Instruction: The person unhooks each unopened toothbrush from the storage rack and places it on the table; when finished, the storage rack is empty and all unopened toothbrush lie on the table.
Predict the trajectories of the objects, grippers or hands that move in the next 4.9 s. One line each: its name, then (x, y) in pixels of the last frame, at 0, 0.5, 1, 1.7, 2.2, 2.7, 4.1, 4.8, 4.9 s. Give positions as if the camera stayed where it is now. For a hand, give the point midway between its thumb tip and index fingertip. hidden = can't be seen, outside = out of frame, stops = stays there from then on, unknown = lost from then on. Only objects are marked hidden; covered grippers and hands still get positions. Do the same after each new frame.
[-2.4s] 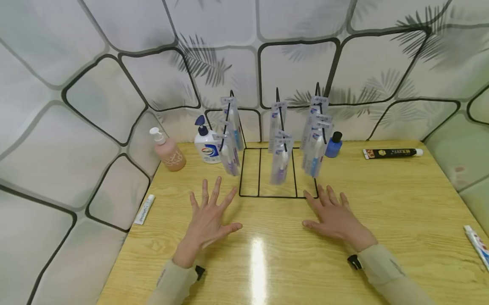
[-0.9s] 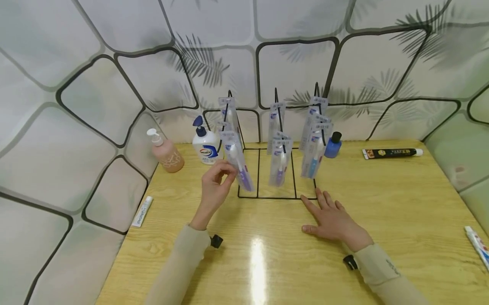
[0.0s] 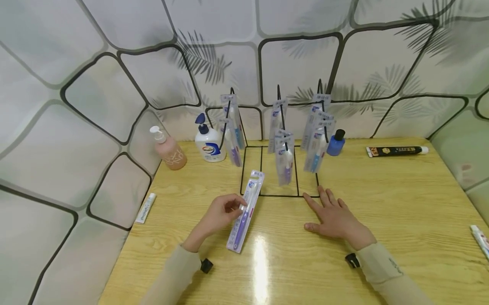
packaged purple toothbrush: (246, 211) (215, 211) (187, 202) (187, 203) (188, 206) hidden (192, 198) stops
packaged purple toothbrush: (231, 142) (231, 142) (231, 142) (231, 142) (231, 142) (231, 142) (247, 168) (220, 198) (216, 200)
left hand: (244, 209) (214, 206) (184, 198) (183, 199) (197, 184) (226, 161) (244, 170) (218, 192) (215, 195)

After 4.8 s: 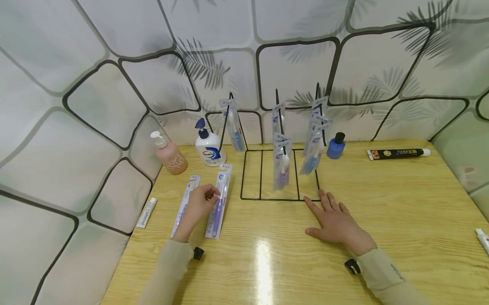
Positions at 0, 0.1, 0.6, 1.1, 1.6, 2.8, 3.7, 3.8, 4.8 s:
packaged purple toothbrush: (219, 202) (215, 204) (205, 209) (199, 210) (201, 210) stops
packaged blue toothbrush: (233, 125) (233, 125) (233, 125) (233, 125) (233, 125) (233, 125) (238, 127) (239, 127) (232, 182)
left hand: (218, 196) (215, 198) (204, 203) (197, 203) (198, 204) (221, 155) (236, 131) (237, 132) (229, 178)

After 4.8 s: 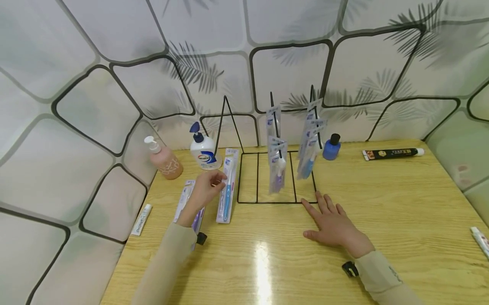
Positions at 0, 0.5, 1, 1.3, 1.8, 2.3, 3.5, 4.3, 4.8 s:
packaged blue toothbrush: (228, 186) (217, 208) (213, 212) stops
left hand: (225, 182) (216, 199) (212, 203) (211, 205) (212, 204) (246, 201) unknown

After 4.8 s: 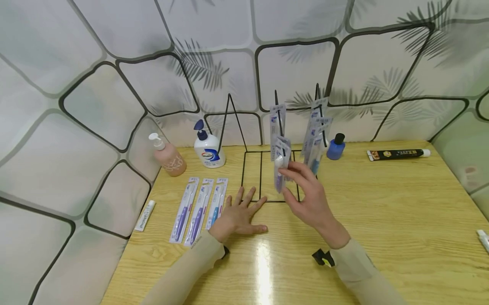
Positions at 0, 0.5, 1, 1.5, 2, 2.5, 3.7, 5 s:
packaged purple toothbrush: (281, 168) (292, 177) (336, 194) (348, 200) (345, 202) stops
packaged purple toothbrush: hidden (281, 161) (281, 161) (281, 161) (281, 161) (281, 161) (281, 161) (293, 165)
right hand: (281, 179) (297, 183) (340, 190) (348, 184) (342, 186) (344, 187) (292, 187) (294, 181)

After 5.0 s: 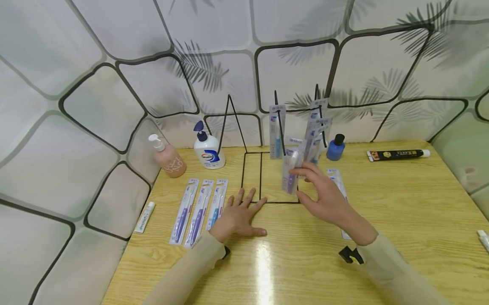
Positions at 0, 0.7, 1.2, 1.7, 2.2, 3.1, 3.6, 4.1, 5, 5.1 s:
packaged purple toothbrush: (293, 166) (334, 188) (364, 202) (366, 205) (359, 204) (356, 204) (353, 201) stops
right hand: (294, 182) (337, 200) (366, 196) (363, 193) (356, 192) (358, 192) (313, 194) (273, 161) (270, 142) (272, 143)

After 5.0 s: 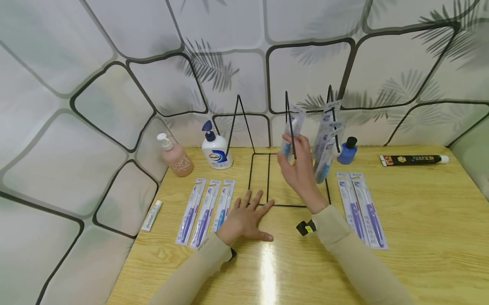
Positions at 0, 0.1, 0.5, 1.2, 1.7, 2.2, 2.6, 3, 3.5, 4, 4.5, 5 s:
packaged blue toothbrush: (293, 134) (294, 134) (289, 154) (293, 186) (326, 210) (378, 208) (389, 210) (386, 212) (387, 215) (395, 214) stops
right hand: (280, 144) (282, 145) (281, 158) (292, 187) (328, 210) (379, 198) (384, 194) (382, 198) (385, 197) (352, 179) (333, 177) (325, 172)

